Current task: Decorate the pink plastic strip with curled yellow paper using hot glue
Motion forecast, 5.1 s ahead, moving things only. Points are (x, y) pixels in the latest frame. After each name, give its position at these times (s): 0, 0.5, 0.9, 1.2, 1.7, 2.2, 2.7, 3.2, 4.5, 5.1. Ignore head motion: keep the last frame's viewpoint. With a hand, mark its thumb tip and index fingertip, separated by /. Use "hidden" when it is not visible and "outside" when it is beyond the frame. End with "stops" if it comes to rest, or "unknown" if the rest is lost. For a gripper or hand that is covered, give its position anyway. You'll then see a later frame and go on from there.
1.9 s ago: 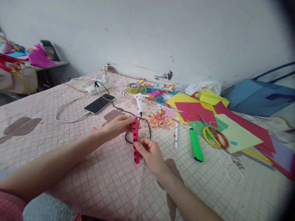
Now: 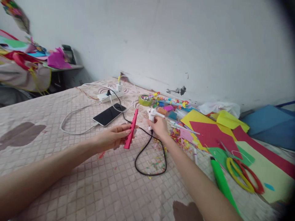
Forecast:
pink strip with dark dots: (132, 129) (134, 133) (134, 134) (133, 134) (134, 135) (134, 135) (134, 135) (133, 133) (131, 129) (133, 133)
white hot glue gun: (152, 115) (169, 131) (163, 141) (160, 142) (160, 141) (160, 142) (160, 143) (155, 148) (146, 160) (154, 148)
left hand: (132, 132)/(137, 128) (133, 135)/(137, 132) (134, 136)/(135, 132) (134, 136)/(135, 133) (135, 137)/(136, 134) (135, 137)/(135, 135) (133, 137)/(135, 134) (132, 135)/(135, 132) (129, 132)/(133, 130) (132, 136)/(134, 134)
right hand: (148, 120)/(151, 123) (164, 143)/(164, 147) (159, 151)/(158, 153) (157, 153)/(156, 154) (158, 151)/(156, 146) (158, 152)/(156, 143) (157, 153)/(156, 146) (154, 158)/(152, 150) (147, 168)/(146, 166) (153, 158)/(151, 152)

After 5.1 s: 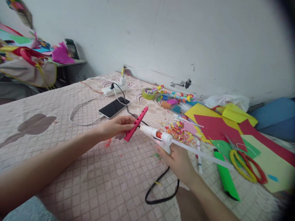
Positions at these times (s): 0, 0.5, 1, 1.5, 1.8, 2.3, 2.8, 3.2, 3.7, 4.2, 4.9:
pink strip with dark dots: (137, 123) (137, 125) (138, 127) (141, 132) (142, 134) (143, 135) (140, 134) (137, 137) (139, 135) (138, 137) (140, 134)
white hot glue gun: (159, 136) (165, 109) (161, 112) stops
left hand: (136, 126)/(139, 125) (137, 127)/(138, 125) (137, 128)/(140, 127) (139, 134)/(144, 131) (140, 135)/(144, 134) (141, 137)/(146, 135) (139, 136)/(142, 136) (136, 137)/(140, 139) (136, 135)/(138, 137) (137, 138)/(139, 138) (141, 136)/(140, 139)
right hand: (157, 147)/(155, 142) (162, 115)/(162, 116) (162, 118)/(166, 112) (147, 128)/(143, 125) (147, 128)/(145, 129) (152, 124)/(148, 126) (159, 119)/(155, 119) (149, 131)/(148, 127) (150, 127)/(151, 118) (149, 125)/(146, 128) (144, 128)/(146, 134)

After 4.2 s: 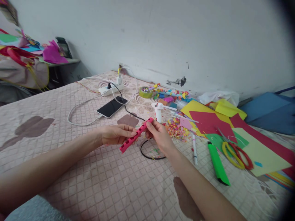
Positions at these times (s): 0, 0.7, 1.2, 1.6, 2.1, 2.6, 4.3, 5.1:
pink strip with dark dots: (137, 134) (140, 132) (139, 132) (142, 130) (143, 128) (143, 125) (135, 121) (134, 118)
right hand: (148, 123)/(144, 125) (142, 126)/(145, 131) (141, 128)/(143, 131) (143, 126)/(146, 130) (142, 128)/(144, 128) (140, 128)/(142, 132) (133, 136)/(136, 139) (132, 138)/(135, 141)

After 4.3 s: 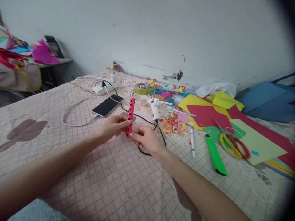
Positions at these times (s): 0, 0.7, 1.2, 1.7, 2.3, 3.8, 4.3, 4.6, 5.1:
pink strip with dark dots: (130, 118) (129, 115) (131, 120) (132, 124) (132, 129) (131, 131) (132, 135) (133, 137) (130, 139)
right hand: (129, 134)/(132, 137) (128, 136)/(131, 138) (131, 131)/(132, 135) (133, 129)/(134, 134) (133, 128)/(135, 133) (135, 124)/(135, 129) (134, 128)/(135, 132) (136, 126)/(137, 131) (137, 123)/(138, 128)

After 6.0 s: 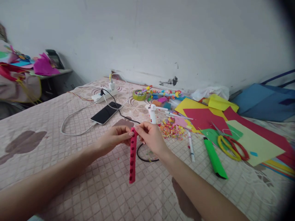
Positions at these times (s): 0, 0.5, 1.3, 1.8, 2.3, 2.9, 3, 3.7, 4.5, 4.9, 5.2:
pink strip with dark dots: (133, 155) (132, 151) (131, 152) (131, 150) (131, 147) (130, 145) (128, 145) (128, 135) (125, 126) (123, 121) (124, 123)
left hand: (133, 134)/(132, 137) (131, 131)/(131, 133) (131, 131)/(131, 133) (130, 129)/(130, 131) (129, 126)/(128, 128) (127, 124)/(127, 126) (127, 124)/(127, 127) (126, 123)/(126, 125) (126, 123)/(126, 124) (124, 120)/(124, 121) (123, 120)/(124, 120)
right hand: (136, 126)/(137, 133) (136, 125)/(136, 133) (134, 131)/(137, 137) (132, 132)/(136, 140) (131, 136)/(136, 145) (130, 142)/(135, 147) (128, 142)/(134, 148) (130, 143)/(134, 149) (130, 143)/(135, 148) (130, 138)/(132, 141) (141, 124)/(131, 139)

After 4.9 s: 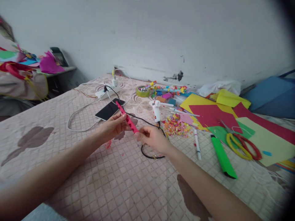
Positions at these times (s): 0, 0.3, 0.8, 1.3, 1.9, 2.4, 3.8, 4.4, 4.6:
pink strip with dark dots: (127, 118) (128, 119) (130, 121) (134, 127) (152, 140) (183, 158) (176, 160) stops
left hand: (127, 116)/(128, 118) (127, 116)/(128, 117) (129, 119)/(133, 119) (133, 125)/(137, 125) (156, 137)/(154, 139) (190, 156)/(183, 156) (182, 156)/(176, 157) (183, 159)/(179, 158) (182, 158)/(178, 158)
right hand: (134, 134)/(136, 138) (146, 120)/(135, 136) (142, 122)/(138, 132) (144, 122)/(147, 128) (200, 127)/(189, 141) (211, 137)/(210, 150) (205, 139)/(202, 141) (201, 141)/(194, 144) (207, 139)/(196, 148)

